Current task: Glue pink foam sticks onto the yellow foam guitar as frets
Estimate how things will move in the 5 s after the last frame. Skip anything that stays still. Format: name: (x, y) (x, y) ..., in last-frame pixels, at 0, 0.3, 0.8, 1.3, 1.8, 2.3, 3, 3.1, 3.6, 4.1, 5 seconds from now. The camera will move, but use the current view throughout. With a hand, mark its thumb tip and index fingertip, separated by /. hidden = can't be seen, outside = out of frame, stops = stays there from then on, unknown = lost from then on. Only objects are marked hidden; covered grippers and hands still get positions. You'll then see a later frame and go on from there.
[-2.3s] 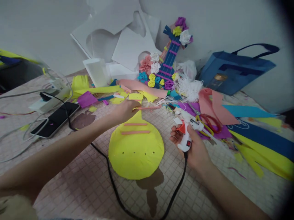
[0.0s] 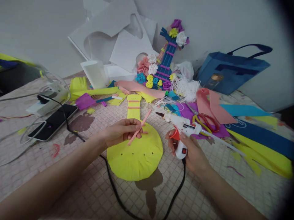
white hot glue gun: (184, 130) (181, 132) (188, 128) (187, 130) (179, 140) (168, 151) (168, 153) (169, 153) (170, 154) (166, 160) (180, 140)
left hand: (142, 128)/(141, 127) (141, 126)/(141, 127) (143, 131)/(144, 134) (143, 131)/(144, 134) (142, 129)/(145, 129) (140, 126)/(141, 128) (141, 126)/(140, 127) (141, 126)/(139, 128) (140, 125)/(140, 126) (139, 125)/(140, 125) (142, 130)/(145, 130)
right hand: (179, 133)/(169, 136) (174, 138)/(168, 145) (178, 135)/(175, 149) (176, 136)/(173, 150) (169, 148)/(169, 157) (162, 162)/(163, 162) (163, 164)/(162, 164) (164, 163)/(161, 162) (163, 164)/(160, 155) (160, 166)/(164, 169) (170, 147)/(169, 146)

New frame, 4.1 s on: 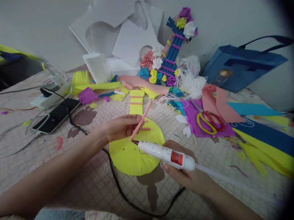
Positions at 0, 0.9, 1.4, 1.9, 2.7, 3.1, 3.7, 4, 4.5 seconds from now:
white hot glue gun: (169, 156) (184, 137) (194, 130) (190, 133) (191, 126) (181, 126) (171, 127) (168, 128) (162, 132)
pink foam stick: (141, 122) (144, 126) (145, 128) (144, 127) (142, 140) stops
left hand: (142, 120)/(143, 121) (145, 126)/(148, 126) (145, 129)/(148, 129) (144, 128)/(147, 129) (137, 139)/(135, 143) (136, 140)/(136, 143) (136, 143)/(136, 145) (137, 143)/(137, 145) (139, 144)/(146, 141)
right hand: (162, 163)/(167, 165) (173, 144)/(172, 143) (182, 136)/(181, 148) (178, 141)/(178, 151) (186, 130)/(178, 134) (176, 130)/(169, 133) (167, 131)/(160, 132) (163, 133)/(156, 134) (158, 139)/(152, 138)

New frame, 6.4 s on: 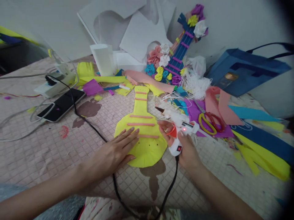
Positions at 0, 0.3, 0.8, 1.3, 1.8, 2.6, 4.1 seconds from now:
white hot glue gun: (181, 123) (185, 123) (185, 122) (184, 123) (183, 122) (180, 122) (159, 106)
left hand: (134, 155)/(142, 141) (148, 168)/(153, 143) (152, 178)/(155, 142) (149, 169)/(156, 144) (139, 171)/(144, 143) (118, 118)/(121, 113) unknown
right hand: (176, 131)/(170, 132) (183, 129)/(176, 127) (181, 128)/(175, 130) (180, 128)/(173, 123) (181, 128)/(174, 127) (176, 124)/(171, 122) (156, 107)/(155, 115)

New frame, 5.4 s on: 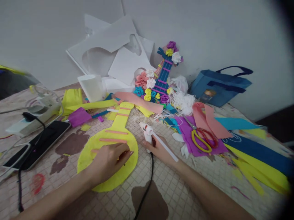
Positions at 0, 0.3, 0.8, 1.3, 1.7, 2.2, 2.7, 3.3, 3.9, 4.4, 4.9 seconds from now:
thin white stick: hidden hidden hidden hidden hidden hidden hidden (162, 107) (126, 114) (122, 121) (121, 125)
left hand: (130, 153)/(126, 158) (137, 166)/(134, 173) (143, 185)/(140, 187) (138, 177)/(135, 182) (144, 156)/(145, 157) (151, 152)/(155, 150) (151, 153)/(154, 153) (150, 154)/(154, 155) (111, 118)/(112, 118) (113, 119)/(115, 121) (112, 119)/(114, 118)
right hand: (144, 143)/(147, 144) (145, 144)/(148, 144) (146, 144)/(146, 142) (148, 145)/(149, 145) (146, 147)/(149, 142) (160, 137)/(156, 137) (164, 113)/(160, 113) (167, 111)/(167, 112) (138, 116)/(137, 117) (129, 120)/(129, 120) (142, 112)/(144, 113)

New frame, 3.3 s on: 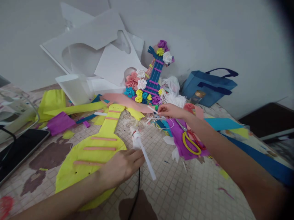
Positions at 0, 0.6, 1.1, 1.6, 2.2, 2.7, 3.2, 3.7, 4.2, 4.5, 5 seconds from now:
thin white stick: (153, 110) (115, 119) (111, 126) (110, 130) (114, 129) (118, 130) (110, 126) (112, 124) (111, 124) (121, 115) (116, 119)
left hand: (139, 163)/(144, 163) (96, 125)/(98, 124) (101, 124)/(103, 125) (100, 124)/(102, 123) (104, 126)/(105, 125) (110, 127)/(109, 128) (100, 125)/(99, 126) (102, 126)/(101, 126) (101, 127)/(100, 127) (113, 118)/(112, 119) (126, 99)/(127, 100)
right hand: (159, 114)/(159, 114) (128, 121)/(127, 121) (118, 124)/(119, 125) (132, 116)/(134, 117) (158, 125)/(160, 126) (161, 128)/(163, 129) (165, 124)/(167, 127) (158, 120)/(158, 120) (156, 110)/(158, 111) (155, 108)/(157, 109) (135, 110)/(136, 110)

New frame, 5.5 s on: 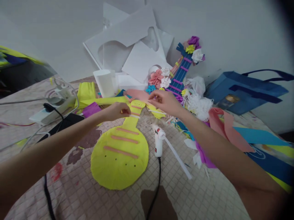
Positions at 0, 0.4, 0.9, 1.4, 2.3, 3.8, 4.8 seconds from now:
thin white stick: (135, 117) (135, 122) (133, 122) (135, 122) (135, 121) (133, 122) (131, 123)
left hand: (130, 115)/(129, 116) (130, 120)/(130, 120) (126, 120)/(126, 120) (127, 120)/(128, 121) (128, 117)/(129, 118) (130, 116)/(131, 116) (132, 118)/(133, 119)
right hand: (149, 103)/(149, 103) (184, 118)/(184, 121) (195, 142)/(191, 143) (194, 144)/(190, 145) (194, 145)/(190, 147) stops

